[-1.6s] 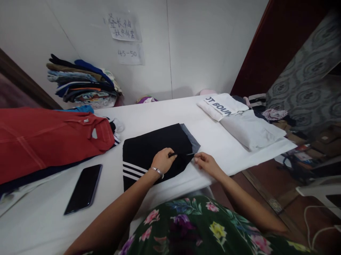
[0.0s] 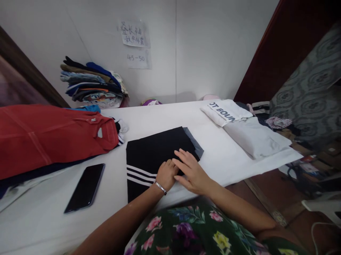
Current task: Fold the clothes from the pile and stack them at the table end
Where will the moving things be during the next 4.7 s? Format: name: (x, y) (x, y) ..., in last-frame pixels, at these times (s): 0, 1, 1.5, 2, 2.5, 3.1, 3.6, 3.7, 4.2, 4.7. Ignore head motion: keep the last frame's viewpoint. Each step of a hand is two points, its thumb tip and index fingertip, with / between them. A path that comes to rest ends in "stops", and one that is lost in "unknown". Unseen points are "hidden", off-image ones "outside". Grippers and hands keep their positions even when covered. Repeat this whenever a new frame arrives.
black garment with three white stripes: (159, 154) (162, 162) (155, 155) (169, 146) (172, 155) (177, 156) (180, 157) (180, 157) (175, 157) (173, 158)
left hand: (178, 169)/(179, 167) (136, 157)/(127, 152) unknown
right hand: (179, 174)/(174, 158) (181, 139)/(183, 133) (182, 139)/(190, 132) (184, 139)/(185, 128) (197, 138)/(202, 130) (198, 142)/(202, 134) (199, 142)/(203, 135) (199, 142)/(203, 134) stops

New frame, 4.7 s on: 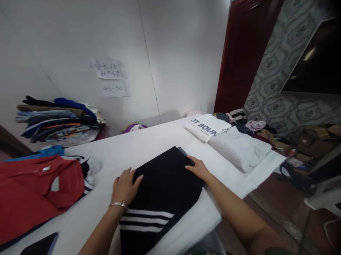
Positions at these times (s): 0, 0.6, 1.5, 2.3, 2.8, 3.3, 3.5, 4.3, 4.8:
black garment with three white stripes: (160, 195) (158, 196) (162, 196) (158, 194) (156, 189) stops
left hand: (138, 177)/(134, 172) (147, 184)/(140, 176) (147, 183)/(141, 176) (147, 189)/(146, 182) (152, 235)/(151, 227) (151, 234)/(150, 232) (155, 238)/(150, 231) (150, 227)/(149, 228) (151, 228)/(150, 230)
right hand: (186, 166)/(187, 156) (169, 170)/(168, 156) (162, 158)/(166, 150) (197, 177)/(193, 169) (201, 191)/(192, 181) (201, 187)/(192, 183) (201, 187)/(191, 183) (190, 195)/(179, 189) (186, 194)/(177, 193)

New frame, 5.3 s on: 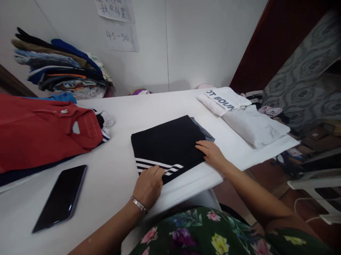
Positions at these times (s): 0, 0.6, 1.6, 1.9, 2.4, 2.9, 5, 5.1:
black garment with three white stripes: (168, 147) (168, 147) (166, 152) (166, 153) (164, 153) (162, 155) (254, 121) (257, 119)
left hand: (157, 178)/(163, 177) (155, 177)/(162, 182) (133, 160)/(128, 153) (136, 156)/(132, 152) (140, 155)/(137, 148) unknown
right hand: (206, 154)/(194, 147) (207, 156)/(194, 147) (208, 138)/(213, 131) (207, 139)/(212, 130) (206, 143)/(210, 135) (202, 147)/(201, 134) (282, 127)/(285, 131) unknown

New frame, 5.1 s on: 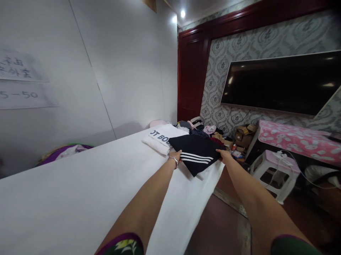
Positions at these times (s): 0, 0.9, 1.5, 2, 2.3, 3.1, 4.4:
left hand: (181, 148)/(181, 151) (187, 156)/(185, 157) (182, 166)/(181, 169) (150, 198)/(147, 201) (111, 234)/(111, 233) unknown

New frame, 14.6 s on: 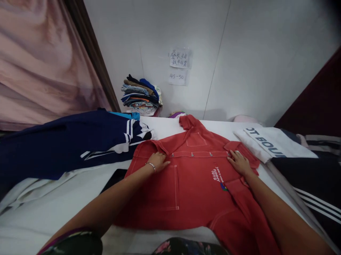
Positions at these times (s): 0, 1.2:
left hand: (170, 163)/(167, 157) (165, 161)/(161, 152)

